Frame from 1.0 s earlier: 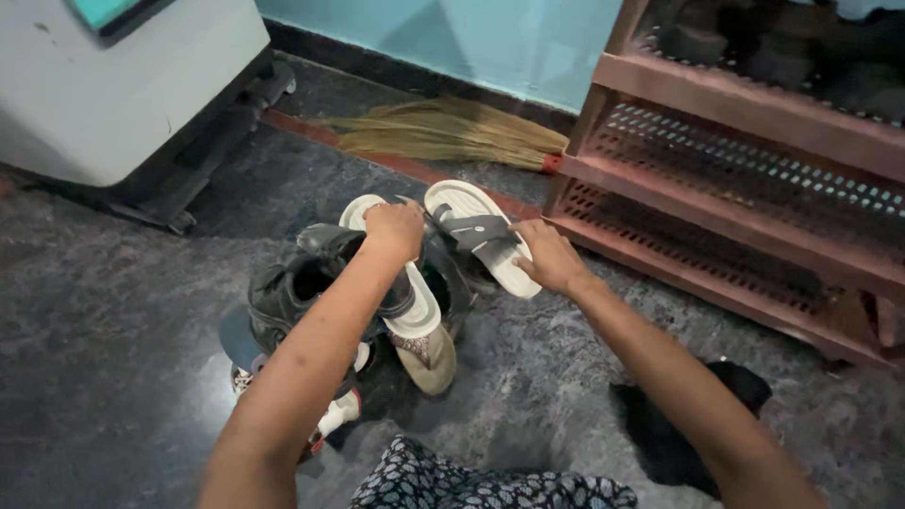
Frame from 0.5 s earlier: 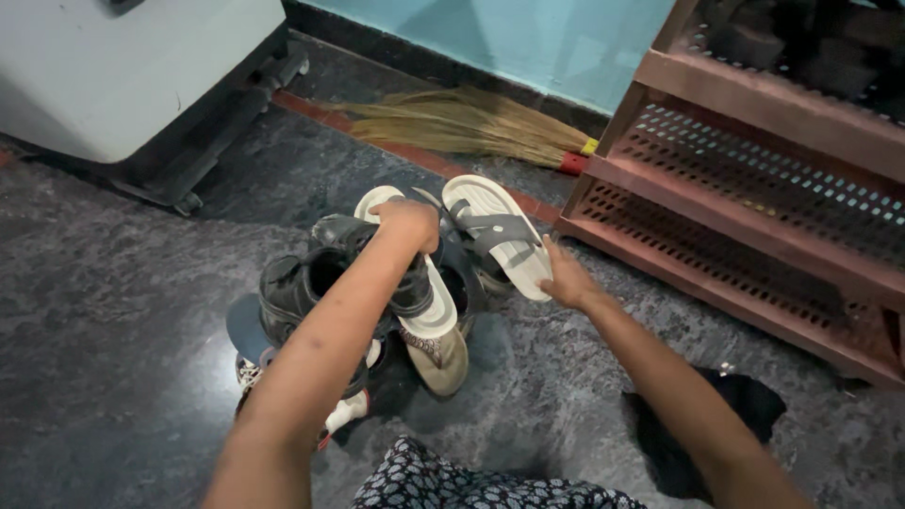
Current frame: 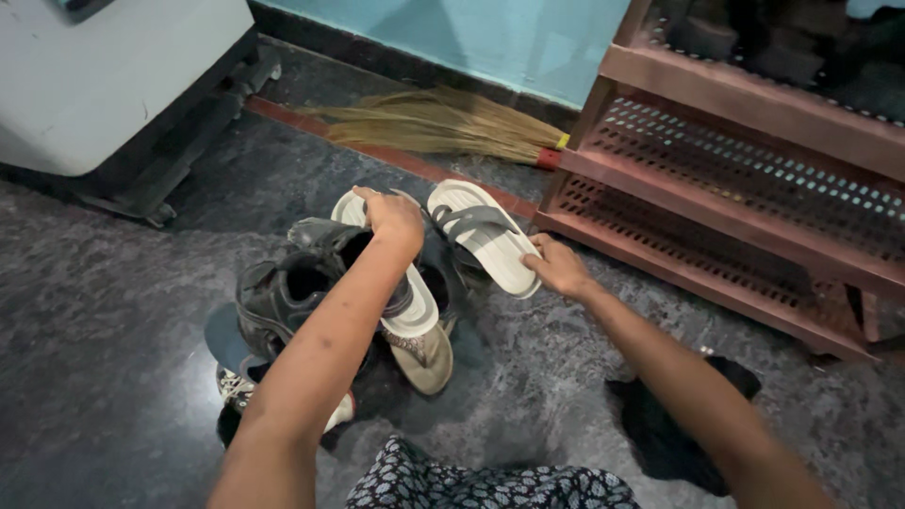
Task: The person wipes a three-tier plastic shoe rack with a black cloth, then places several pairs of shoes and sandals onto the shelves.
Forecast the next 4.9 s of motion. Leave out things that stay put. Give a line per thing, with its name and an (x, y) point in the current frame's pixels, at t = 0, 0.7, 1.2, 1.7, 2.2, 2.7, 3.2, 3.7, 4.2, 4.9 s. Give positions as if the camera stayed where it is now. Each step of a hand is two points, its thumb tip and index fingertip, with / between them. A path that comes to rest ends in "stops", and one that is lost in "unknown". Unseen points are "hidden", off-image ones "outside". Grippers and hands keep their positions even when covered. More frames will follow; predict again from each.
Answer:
white sandal with grey straps: (484, 238) (575, 252) (702, 267) (780, 206) (743, 177) (843, 180) (843, 180) (843, 180) (856, 188) (843, 184)
white sandal with grey straps: (387, 264) (479, 238) (586, 248) (681, 244) (699, 226) (688, 226) (715, 185) (704, 152) (688, 151) (696, 154)
left hand: (400, 225)/(395, 219) (458, 221)/(470, 193) (566, 205)/(575, 182) (648, 187)/(647, 183) (665, 173)/(668, 173) (667, 174)/(669, 173) (710, 218)/(704, 206) (688, 207)/(702, 185) (662, 194)/(671, 176) (656, 201)/(676, 175)
right hand: (525, 258)/(531, 244) (612, 266)/(610, 253) (746, 290)/(731, 275) (804, 249)/(787, 240) (758, 198)/(742, 206) (730, 237)/(709, 268) (716, 220)/(694, 233) (708, 179)/(692, 194) (774, 260)/(793, 208) (789, 233)/(808, 202)

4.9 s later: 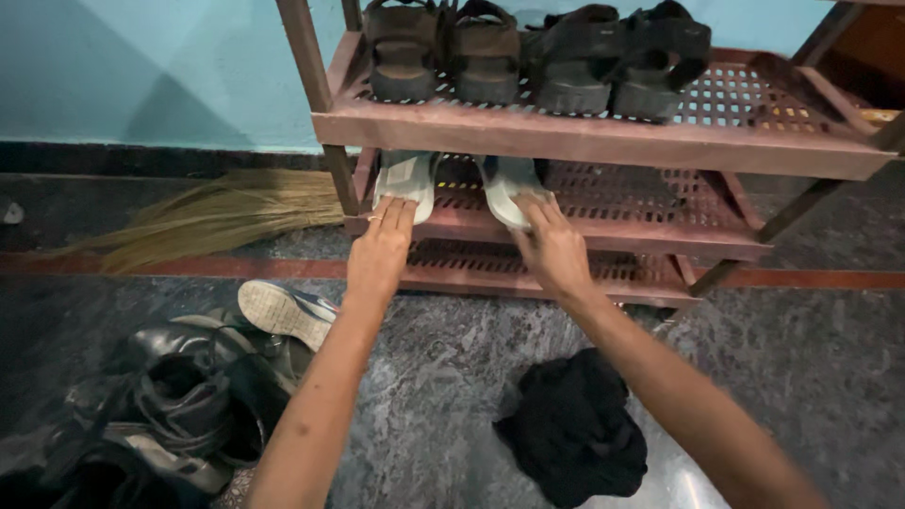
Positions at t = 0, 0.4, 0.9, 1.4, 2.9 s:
white sandal with grey straps: (511, 188) (475, 191) (457, 190) (456, 169) (456, 169)
white sandal with grey straps: (406, 184) (399, 185) (389, 185) (391, 161) (391, 161)
left hand: (401, 232)/(409, 203) (399, 232)/(405, 204) (392, 233)/(397, 201) (393, 238)/(397, 200) (144, 460)/(122, 409)
right hand: (514, 231)/(516, 201) (465, 228)/(469, 197) (439, 233)/(449, 203) (442, 234)/(467, 180) (216, 404)/(191, 347)

